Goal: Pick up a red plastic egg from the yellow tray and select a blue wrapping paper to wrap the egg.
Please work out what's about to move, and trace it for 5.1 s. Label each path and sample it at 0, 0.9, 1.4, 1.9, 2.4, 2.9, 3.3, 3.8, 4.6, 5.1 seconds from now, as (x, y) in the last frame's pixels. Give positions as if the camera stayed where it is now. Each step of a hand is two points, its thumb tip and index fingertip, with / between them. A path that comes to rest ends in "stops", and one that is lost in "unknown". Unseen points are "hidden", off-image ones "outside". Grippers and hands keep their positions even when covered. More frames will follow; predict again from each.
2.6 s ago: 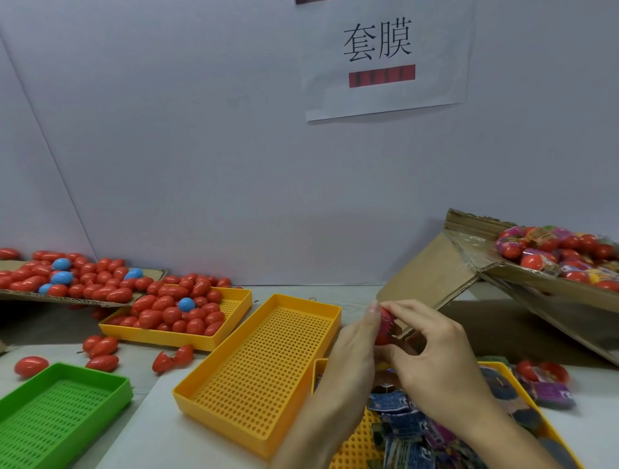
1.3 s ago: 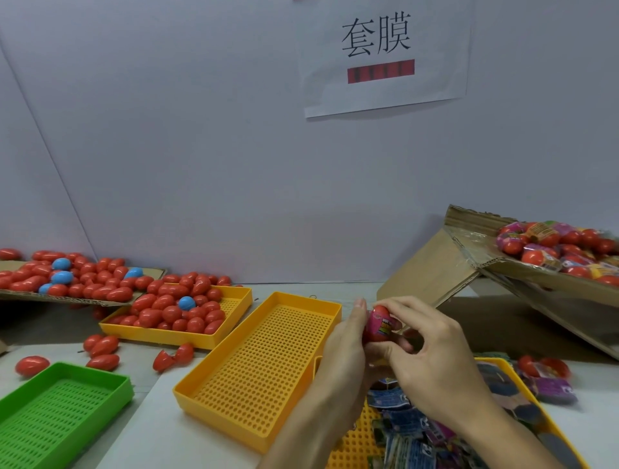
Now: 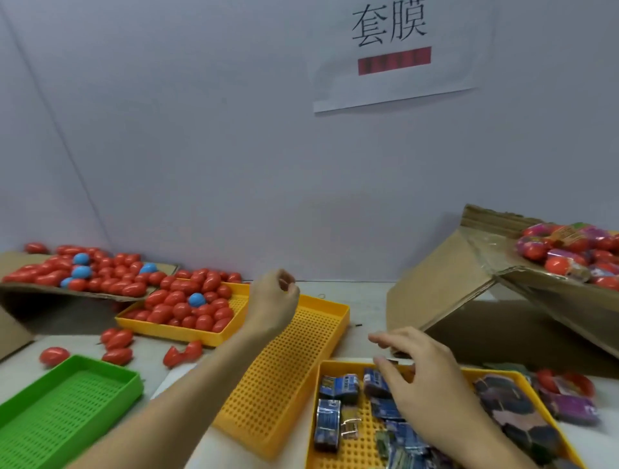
red plastic egg: hidden hidden hidden (315, 262) (369, 332) (346, 326) (348, 329) (347, 327) (353, 349) (340, 336)
blue wrapper sleeve: hidden hidden hidden hidden hidden hidden hidden (386, 394) (395, 351) (376, 332)
left hand: (292, 283)/(296, 283) (252, 279)/(247, 277) (259, 281)/(258, 274) (318, 250)/(318, 252) (372, 319)/(365, 318) (344, 319)/(345, 306) (343, 319)/(348, 309) (342, 321)/(347, 311) (400, 346)/(391, 354) (373, 329)/(371, 335)
right hand: (368, 350)/(358, 329) (362, 351)/(352, 341) (366, 351)/(348, 338) (377, 344)/(362, 331) (385, 327)/(380, 313) (351, 410)/(363, 389) (356, 391)/(361, 391) (372, 382)/(373, 394) (395, 323)/(392, 334) (386, 333)/(388, 334)

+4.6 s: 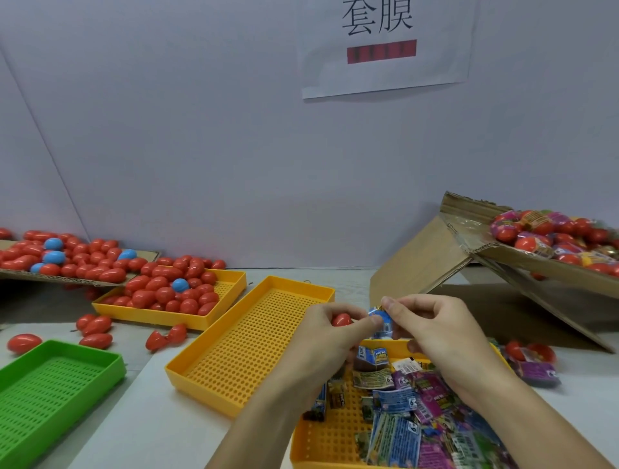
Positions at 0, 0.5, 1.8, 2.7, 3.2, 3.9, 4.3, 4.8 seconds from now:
red plastic egg: (341, 322) (329, 311) (348, 323) (349, 327) (337, 315) (349, 322) (356, 320) (366, 311)
blue wrapper sleeve: (381, 323) (363, 306) (375, 311) (372, 320) (364, 308) (377, 319) (396, 306) (385, 300)
left hand: (386, 318)/(378, 326) (360, 303)/(359, 309) (389, 331)/(373, 314) (376, 322)/(375, 318) (355, 304)/(370, 313) (373, 308)/(379, 321) (376, 316)/(376, 300) (386, 315)/(376, 293)
right hand: (382, 297)/(378, 308) (374, 306)/(375, 307) (377, 309)/(374, 282) (377, 303)/(372, 281) (377, 298)/(370, 281) (380, 307)/(367, 312) (397, 296)/(392, 301) (391, 291)/(384, 290)

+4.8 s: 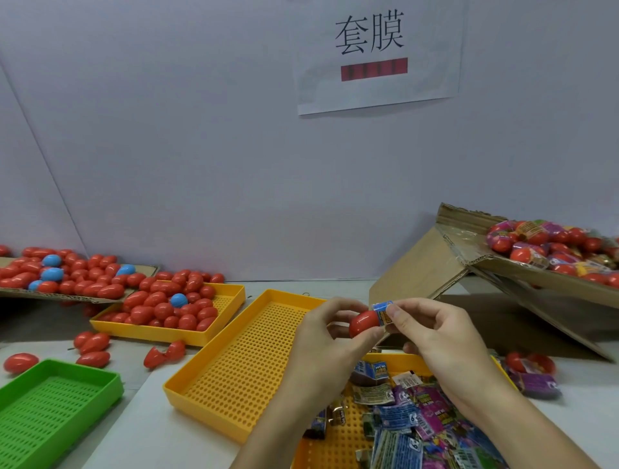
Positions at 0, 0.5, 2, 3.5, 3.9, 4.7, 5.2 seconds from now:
blue wrapper sleeve: (383, 313) (378, 308) (379, 326) (368, 310) (369, 310) (378, 313) (371, 312)
left hand: (384, 329)/(374, 307) (380, 322)/(362, 294) (390, 341)/(372, 304) (372, 308)/(372, 303) (382, 316)/(380, 305) (367, 302)/(376, 307) (381, 307)/(389, 315)
right hand: (389, 305)/(382, 304) (387, 315)/(380, 302) (377, 312)/(389, 293) (354, 342)/(368, 281) (368, 339)/(367, 281) (362, 338)/(371, 277) (371, 334)/(368, 278)

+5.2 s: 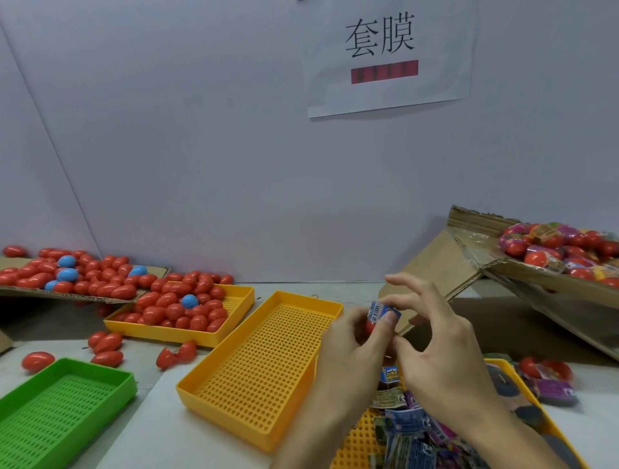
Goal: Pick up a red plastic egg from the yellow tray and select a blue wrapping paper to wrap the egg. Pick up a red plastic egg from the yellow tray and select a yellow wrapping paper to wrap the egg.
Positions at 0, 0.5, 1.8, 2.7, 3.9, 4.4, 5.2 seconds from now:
left hand: (394, 311)/(401, 319) (375, 303)/(396, 321) (378, 299)/(408, 318) (376, 311)/(396, 317) (396, 239)/(394, 237) (222, 286)/(220, 282) (277, 267)/(266, 263)
right hand: (383, 337)/(382, 281) (381, 336)/(380, 286) (377, 341)/(376, 294) (379, 336)/(374, 296) (390, 330)/(385, 326) (384, 341)/(375, 342) (398, 357)/(387, 365)

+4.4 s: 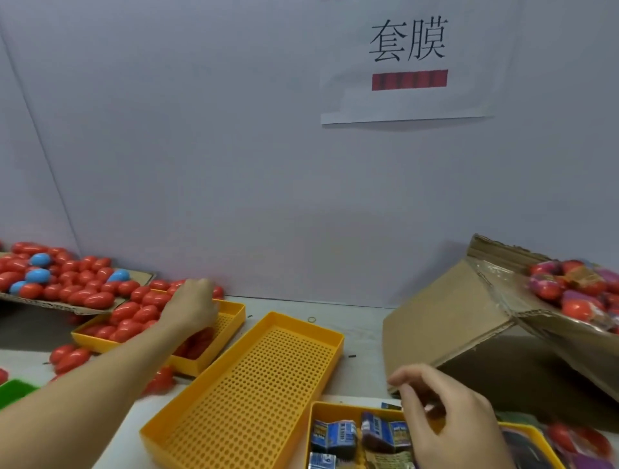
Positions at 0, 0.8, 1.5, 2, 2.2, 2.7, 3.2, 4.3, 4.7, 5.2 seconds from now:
red plastic egg: hidden (267, 285) (335, 348) (344, 372) (354, 388) (355, 408) (361, 398) (375, 437) (372, 431) (376, 444)
yellow wrapper sleeve: hidden hidden hidden (403, 405) (401, 409) (417, 395) (408, 384) (413, 401) (410, 393) (423, 384)
left hand: (212, 302)/(210, 298) (275, 290)/(262, 284) (338, 339)/(333, 329) (332, 364)/(347, 351) (350, 376)/(371, 375) (399, 420)/(394, 413) (415, 394)/(409, 408) (416, 386)/(408, 420) (409, 387)/(413, 394) (427, 398)/(420, 412)
right hand: (395, 394)/(386, 398) (412, 416)/(398, 427) (363, 446)/(360, 437) (409, 389)/(403, 400) (407, 392)/(403, 402) (422, 373)/(421, 381) (411, 370)/(402, 369) (420, 405)/(408, 343) (412, 389)/(413, 345) (423, 368)/(432, 339)

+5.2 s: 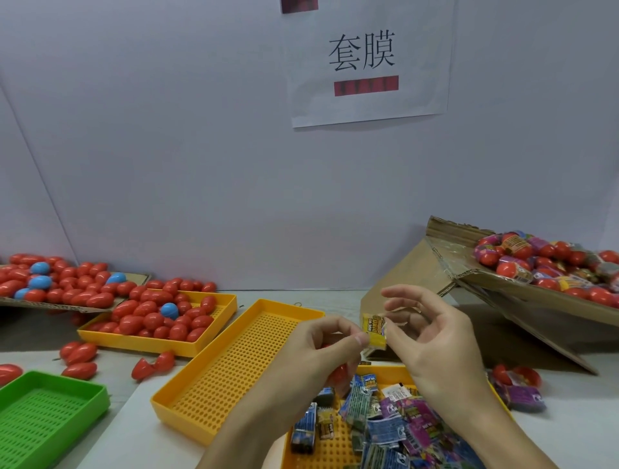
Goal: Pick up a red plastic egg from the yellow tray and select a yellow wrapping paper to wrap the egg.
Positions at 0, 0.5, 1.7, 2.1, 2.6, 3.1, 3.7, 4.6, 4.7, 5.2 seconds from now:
red plastic egg: (338, 376) (336, 375) (330, 367) (330, 351) (332, 345) (336, 348) (352, 322) (353, 334) (353, 335) (347, 336)
yellow wrapper sleeve: (374, 331) (371, 343) (364, 361) (367, 349) (359, 344) (363, 349) (385, 323) (369, 320) (368, 320) (362, 324)
left hand: (375, 339)/(371, 350) (365, 334)/(368, 354) (383, 368)/(361, 365) (360, 341)/(364, 331) (351, 331)/(350, 357) (357, 338)/(357, 361) (351, 315)/(360, 315) (355, 313)/(363, 329) (355, 312)/(363, 331) (369, 326)/(376, 341)
right hand: (377, 322)/(380, 295) (373, 338)/(356, 302) (366, 325)/(351, 317) (368, 327)/(356, 313) (370, 318)/(359, 335) (363, 335)/(354, 351) (388, 314)/(380, 314) (371, 330)/(369, 318) (371, 331)/(369, 317) (366, 332)/(362, 322)

